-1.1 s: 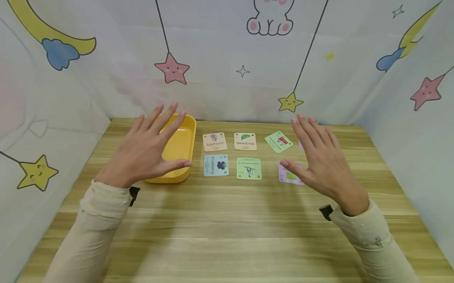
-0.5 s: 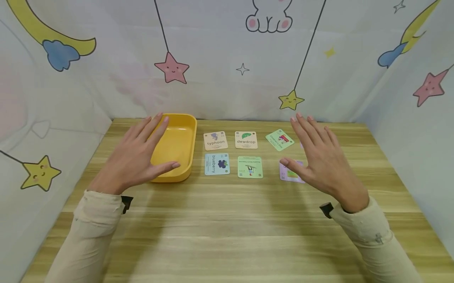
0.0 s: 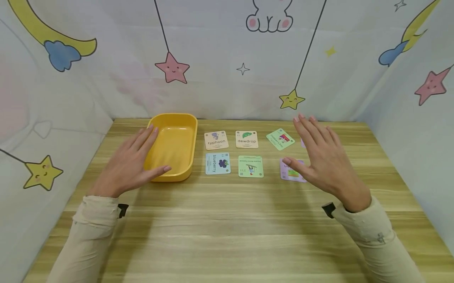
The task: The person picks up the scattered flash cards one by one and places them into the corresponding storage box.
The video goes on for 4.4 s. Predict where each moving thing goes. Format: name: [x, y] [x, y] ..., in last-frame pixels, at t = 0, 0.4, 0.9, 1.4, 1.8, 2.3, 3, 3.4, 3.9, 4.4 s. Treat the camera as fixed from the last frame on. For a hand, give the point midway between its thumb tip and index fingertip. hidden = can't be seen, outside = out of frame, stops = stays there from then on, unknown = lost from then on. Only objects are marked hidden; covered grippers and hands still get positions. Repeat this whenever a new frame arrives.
left hand: [161, 149] [159, 153] [158, 156] [152, 156] stops

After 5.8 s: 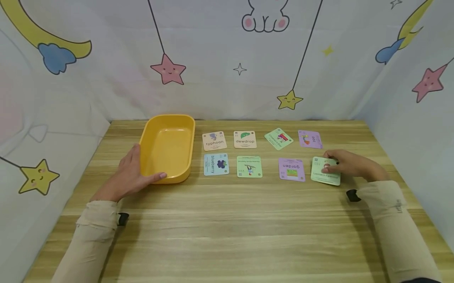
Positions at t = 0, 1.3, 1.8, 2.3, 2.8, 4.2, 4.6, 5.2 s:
light green Lantern Festival flash card: [326, 171] [323, 165] [321, 159] [317, 152] [311, 149] [303, 145] [302, 144] [297, 144]
right hand: [317, 168] [313, 160] [311, 155] [309, 148] [302, 144] [296, 142] [294, 141] [290, 141]

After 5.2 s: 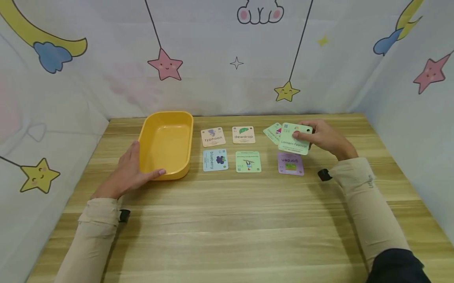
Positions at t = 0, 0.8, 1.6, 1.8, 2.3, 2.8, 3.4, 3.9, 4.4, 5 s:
light green Lantern Festival flash card: [295, 138] [284, 137] [274, 138] [271, 138] [264, 138] [256, 138] [247, 136] [238, 136] [229, 135] [218, 134]
right hand: [289, 136] [280, 135] [270, 136] [266, 136] [262, 137] [251, 136] [241, 134] [232, 134] [223, 133] [212, 133]

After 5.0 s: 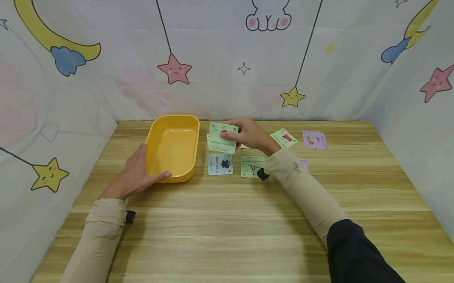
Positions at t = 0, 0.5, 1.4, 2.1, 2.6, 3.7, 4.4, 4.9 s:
light green Lantern Festival flash card: [223, 138] [217, 139] [205, 141] [198, 143] [193, 143] [185, 143] [181, 143] [178, 144]
right hand: [218, 136] [212, 137] [200, 139] [191, 141] [188, 142] [181, 141] [177, 141] [173, 142]

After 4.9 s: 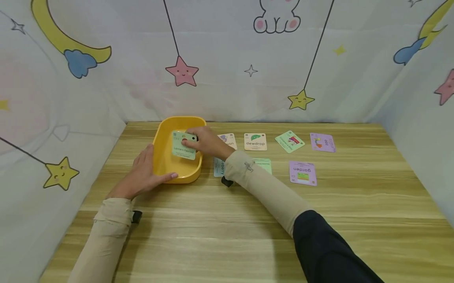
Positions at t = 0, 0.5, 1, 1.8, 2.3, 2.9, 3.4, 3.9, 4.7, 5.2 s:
light green Lantern Festival flash card: [184, 145] [183, 147] [182, 146] [181, 144] [180, 144] [180, 144] [179, 154] stops
right hand: [180, 143] [181, 145] [181, 145] [181, 145] [180, 146] [181, 145] [182, 144] [183, 145] [183, 147] [184, 153]

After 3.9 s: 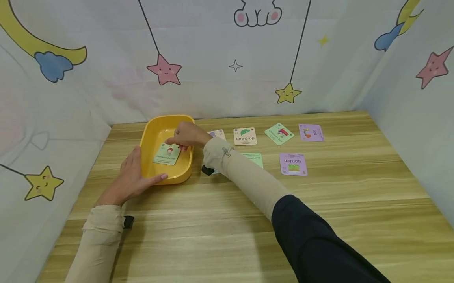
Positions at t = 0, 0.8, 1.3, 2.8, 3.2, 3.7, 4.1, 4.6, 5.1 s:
right hand: [171, 145] [171, 147] [172, 153] [189, 149] [205, 147] [224, 143] [237, 141] [254, 137] [275, 133]

